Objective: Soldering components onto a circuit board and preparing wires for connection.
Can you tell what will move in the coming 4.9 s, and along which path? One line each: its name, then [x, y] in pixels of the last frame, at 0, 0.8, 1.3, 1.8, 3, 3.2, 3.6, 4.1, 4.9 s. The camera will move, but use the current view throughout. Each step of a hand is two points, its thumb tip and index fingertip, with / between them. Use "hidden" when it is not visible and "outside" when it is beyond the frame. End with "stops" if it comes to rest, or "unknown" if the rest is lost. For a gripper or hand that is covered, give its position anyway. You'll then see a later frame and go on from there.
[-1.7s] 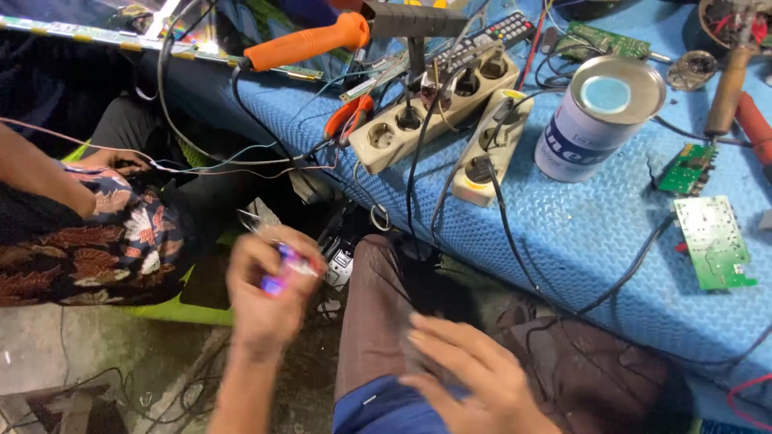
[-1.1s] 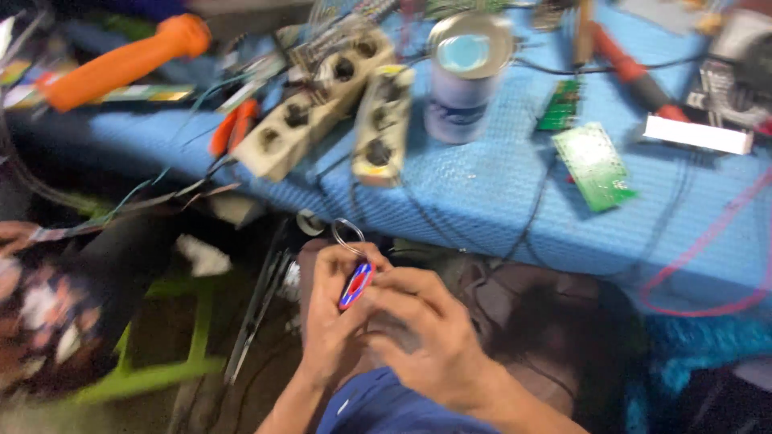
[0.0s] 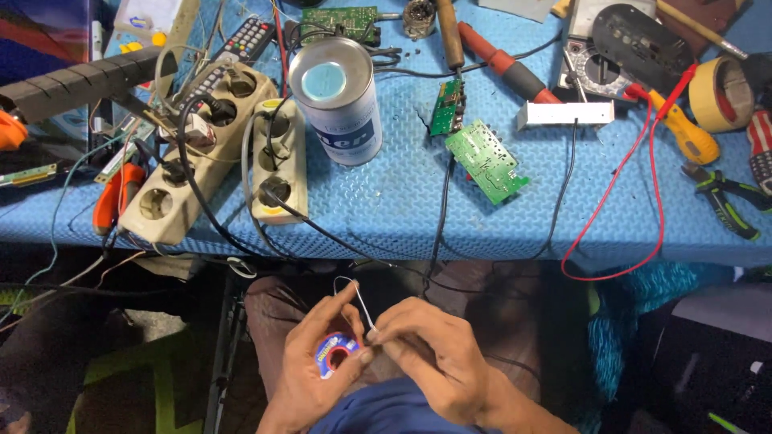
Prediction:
red and blue solder wire spool: [338, 354] hidden hidden hidden [465, 168] [468, 163] stops
orange-handled soldering iron: [6, 130] [6, 130] outside [352, 312] [633, 261] [632, 262] [626, 263] [618, 256] [613, 254]
left hand: [371, 347]/[358, 285] [164, 396]/[176, 400] unknown
right hand: [390, 339]/[376, 344] [164, 326]/[140, 297] outside [369, 360]/[362, 332] [673, 278]/[661, 257] [672, 283]/[661, 261] [665, 279]/[657, 262] [656, 266]/[649, 252] [652, 267]/[646, 247]

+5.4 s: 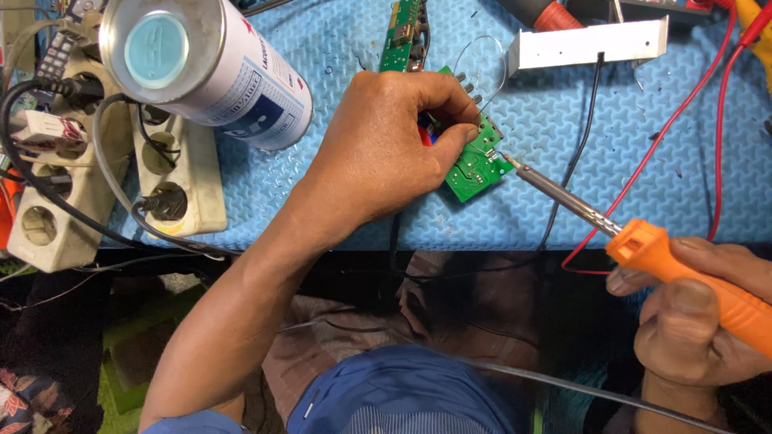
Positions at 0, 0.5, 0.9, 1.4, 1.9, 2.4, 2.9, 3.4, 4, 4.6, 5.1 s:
red and blue solder wire spool: [425, 133] [428, 136] [433, 138] [434, 137] [434, 137] [436, 138] [428, 136] [439, 148] stops
orange-handled soldering iron: [639, 246] [634, 246] [624, 245] [624, 245] [623, 246] [621, 248] [677, 257] [643, 265] [621, 256] [621, 254] [631, 258]
right hand: [695, 278]/[685, 247] [690, 279]/[681, 248] [680, 275]/[673, 242] [680, 274]/[676, 245] [672, 274]/[673, 246] [668, 275]/[666, 252] [731, 307]/[666, 306] [699, 302]/[692, 279] [672, 284]/[667, 261] [670, 288]/[667, 265] [679, 291]/[681, 266]

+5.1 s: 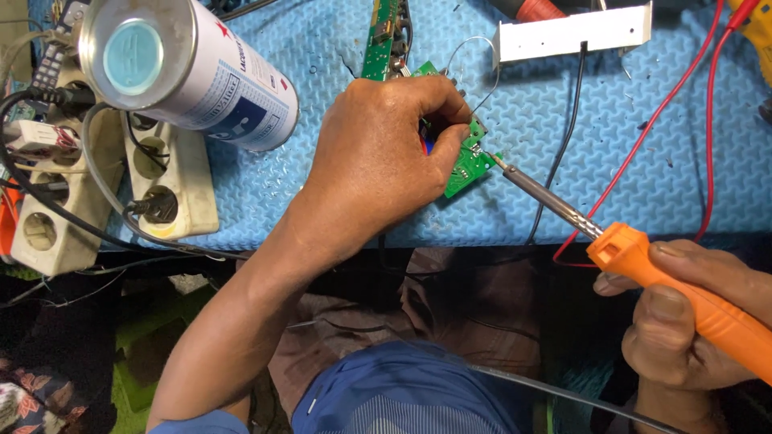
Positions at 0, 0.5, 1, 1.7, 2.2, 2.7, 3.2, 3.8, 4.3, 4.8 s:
orange-handled soldering iron: [620, 250] [611, 246] [607, 246] [624, 248] [622, 239] [627, 235] [633, 237] [641, 230] [640, 211] [644, 204]
right hand: [668, 282]/[671, 257] [659, 284]/[659, 258] [654, 278]/[655, 252] [671, 280]/[674, 251] [665, 272]/[664, 244] [668, 269]/[671, 240] [685, 273]/[682, 247] [700, 271]/[693, 233] [697, 245]/[685, 202] [703, 235]/[689, 192]

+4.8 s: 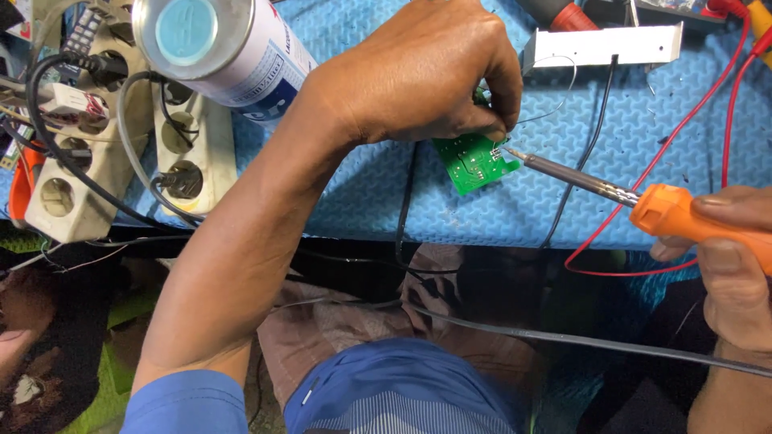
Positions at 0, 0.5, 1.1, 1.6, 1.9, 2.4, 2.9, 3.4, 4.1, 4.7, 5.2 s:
red and blue solder wire spool: hidden hidden hidden hidden hidden hidden [400, 196] [406, 191] [413, 189] [385, 198] [355, 206]
orange-handled soldering iron: [662, 211] [654, 207] [653, 205] [651, 205] [684, 197] [728, 275] [614, 171] [567, 174] [558, 163] [522, 215] [596, 239]
wide green circuit board: [469, 140] [469, 140] [469, 140] [469, 140] [469, 140] [469, 140] [469, 140] [473, 130] [470, 126] [453, 143] [432, 151]
narrow green circuit board with connectors: [429, 22] [429, 22] [429, 22] [429, 22] [429, 22] [429, 22] [429, 22] [429, 22] [429, 22] [427, 46] [420, 55]
left hand: [484, 130]/[502, 128] [484, 134]/[502, 125] [482, 129]/[501, 126] [483, 128]/[502, 123] [487, 129]/[505, 121] [495, 105]/[508, 106] [460, 186]/[444, 156] [454, 182]/[449, 150] [461, 179]/[453, 149] [437, 191]/[425, 161] [403, 194]/[392, 169]
right hand: [719, 243]/[707, 202] [712, 237]/[698, 197] [714, 233]/[697, 195] [709, 233]/[693, 197] [731, 228]/[707, 207] [768, 338]/[694, 299] [567, 228]/[579, 194] [522, 227]/[550, 207] [511, 218]/[537, 193] [489, 266]/[507, 247] [565, 292]/[595, 278]

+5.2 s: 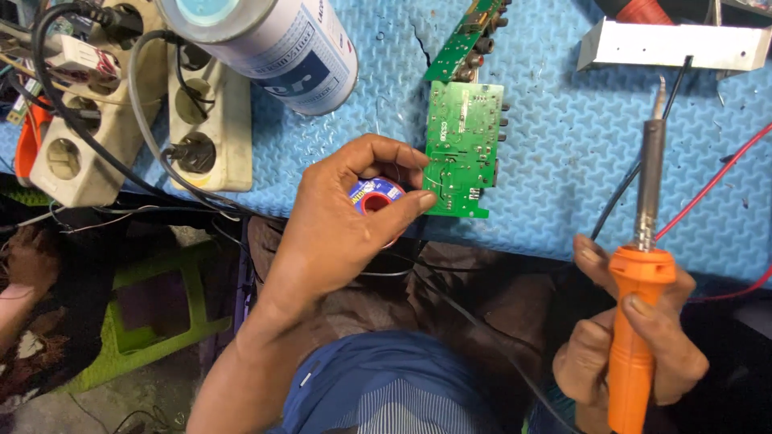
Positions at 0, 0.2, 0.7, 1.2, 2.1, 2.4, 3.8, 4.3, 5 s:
red and blue solder wire spool: [376, 205] [355, 211] [368, 197] [384, 174] hidden hidden hidden hidden hidden
orange-handled soldering iron: [641, 269] [644, 266] [646, 276] [652, 297] [628, 290] [618, 291] [608, 285] stops
wide green circuit board: [463, 149] [439, 142] [470, 148] [483, 140] stops
narrow green circuit board with connectors: [468, 42] [458, 34] [481, 57] [518, 39] [511, 49] stops
left hand: [430, 197]/[421, 168] [406, 193]/[389, 173] [416, 182]/[407, 173] [431, 165]/[429, 151] [419, 207]/[448, 194] [430, 211]/[462, 192] [424, 215]/[459, 189] stops
right hand: [597, 322]/[635, 312] [600, 311]/[634, 308] [641, 321]/[647, 298] [686, 387]/[643, 325] [702, 368]/[673, 305] [688, 364]/[667, 304] [668, 351]/[631, 298] [671, 347]/[646, 294] [679, 349]/[664, 299]

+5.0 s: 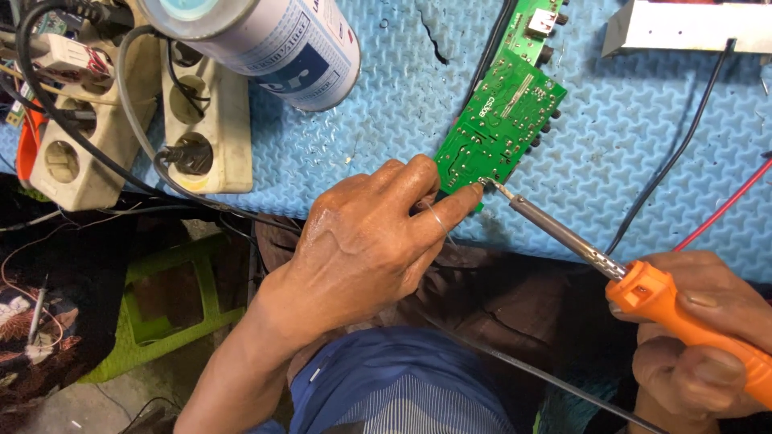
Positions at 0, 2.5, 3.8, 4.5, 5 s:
red and blue solder wire spool: hidden [117, 399] [122, 349] [131, 347] outside
orange-handled soldering iron: [643, 291] hidden outside outside outside
left hand: [434, 215]/[475, 185] [117, 374]/[120, 361] [91, 316]/[111, 304] [90, 355]/[127, 306] outside

